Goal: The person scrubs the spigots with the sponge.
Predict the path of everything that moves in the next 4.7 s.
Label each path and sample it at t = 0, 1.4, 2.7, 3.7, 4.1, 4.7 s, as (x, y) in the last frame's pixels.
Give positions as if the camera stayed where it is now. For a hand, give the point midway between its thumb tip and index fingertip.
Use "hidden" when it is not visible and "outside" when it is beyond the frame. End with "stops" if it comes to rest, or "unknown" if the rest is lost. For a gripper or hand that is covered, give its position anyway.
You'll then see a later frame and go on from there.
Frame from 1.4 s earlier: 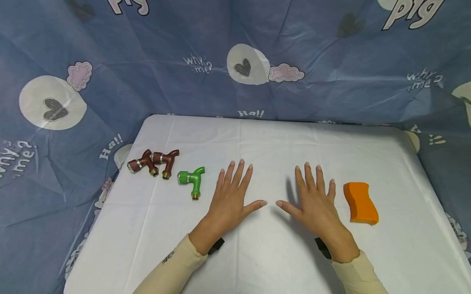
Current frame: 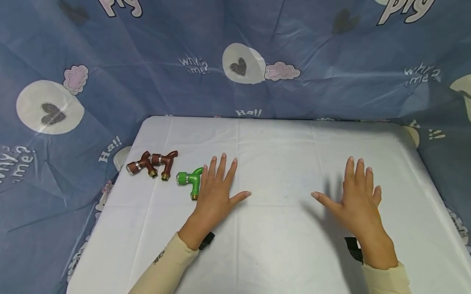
green spigot: (193, 178) (196, 177) (230, 196) (242, 170) (236, 173) (234, 174)
orange sponge: hidden (353, 191) (242, 185) (248, 194) (251, 192) (264, 194)
left hand: (238, 176) (192, 178) (237, 176) (240, 174) (235, 171) (233, 171)
right hand: (327, 177) (349, 189) (241, 189) (250, 196) (251, 196) (263, 199)

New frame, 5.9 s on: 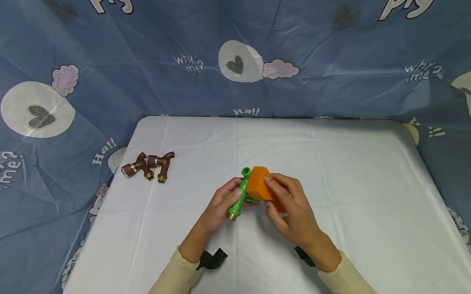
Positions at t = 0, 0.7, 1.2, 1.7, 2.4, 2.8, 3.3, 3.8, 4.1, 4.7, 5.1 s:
green spigot: (244, 189) (243, 190) (251, 206) (250, 198) (242, 194) (245, 188) (238, 212) (242, 187) (245, 188) (253, 189) (254, 205)
orange sponge: (265, 188) (271, 193) (274, 193) (271, 204) (273, 207) (252, 218) (253, 197) (253, 219) (258, 234) (238, 210) (259, 190)
left hand: (243, 188) (239, 187) (246, 197) (246, 194) (239, 189) (241, 189) (237, 187) (232, 182) (231, 184) (238, 192) (238, 192)
right hand: (262, 191) (270, 196) (270, 196) (267, 201) (268, 209) (252, 220) (252, 201) (252, 222) (254, 233) (237, 215) (257, 193)

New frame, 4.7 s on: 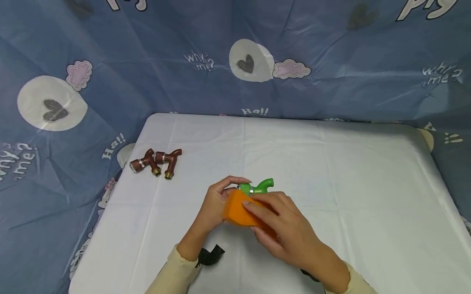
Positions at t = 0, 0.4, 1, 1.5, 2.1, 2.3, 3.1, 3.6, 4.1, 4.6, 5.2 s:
green spigot: (259, 189) (260, 206) (257, 191) (255, 217) (262, 196) (265, 196) (254, 186) (254, 188) (260, 196) (267, 204) (255, 216)
orange sponge: (244, 211) (266, 191) (284, 185) (263, 199) (281, 185) (287, 184) (268, 203) (257, 234) (253, 199) (268, 188) (272, 193)
right hand: (243, 215) (264, 194) (281, 189) (262, 205) (279, 191) (285, 189) (263, 210) (256, 232) (254, 204) (268, 192) (272, 197)

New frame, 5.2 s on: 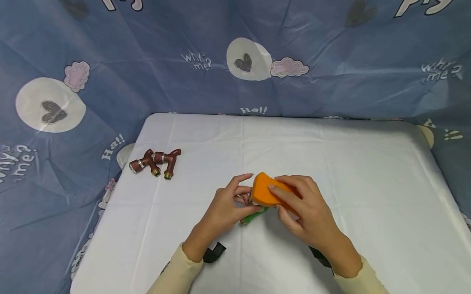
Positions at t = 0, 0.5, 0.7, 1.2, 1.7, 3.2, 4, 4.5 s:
green spigot: (255, 215) (258, 210) (260, 208) (260, 211) (243, 214) (239, 212) (257, 201) (254, 202)
orange sponge: (270, 192) (260, 199) (268, 192) (281, 187) (263, 202) (258, 210) (279, 189) (272, 191)
right hand: (270, 196) (261, 202) (269, 197) (281, 193) (264, 205) (260, 211) (276, 196) (272, 197)

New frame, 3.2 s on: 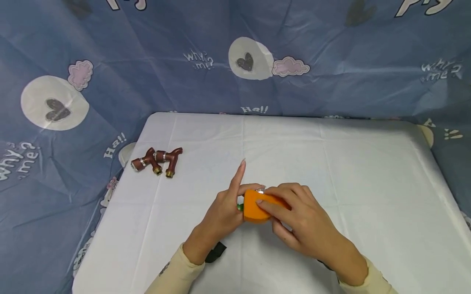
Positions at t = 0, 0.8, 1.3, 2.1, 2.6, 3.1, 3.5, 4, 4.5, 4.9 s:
green spigot: (241, 207) (259, 197) (256, 198) (289, 165) (306, 159) stops
orange sponge: (260, 207) (281, 186) (273, 188) (329, 191) (333, 194) (331, 196) (327, 195) (323, 195) stops
left hand: (247, 186) (253, 187) (254, 187) (273, 165) (291, 158) (293, 161) (274, 157) (193, 146) (169, 155) (167, 155)
right hand: (261, 208) (278, 193) (273, 194) (326, 192) (329, 195) (327, 197) (323, 197) (319, 198) stops

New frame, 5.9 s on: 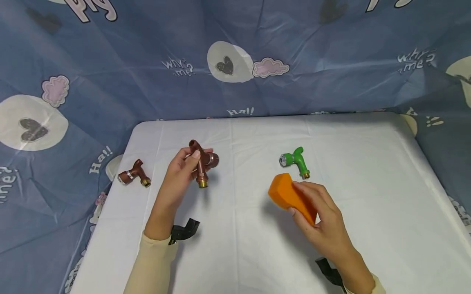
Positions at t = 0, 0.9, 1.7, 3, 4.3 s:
long brown spigot: (202, 161) (235, 177) (239, 179) (239, 205) (243, 196)
orange sponge: (290, 197) (248, 191) (272, 188) (255, 194) (259, 211)
left hand: (197, 152) (236, 176) (234, 174) (246, 185) (250, 190)
right hand: (286, 197) (249, 195) (271, 194) (254, 200) (259, 216)

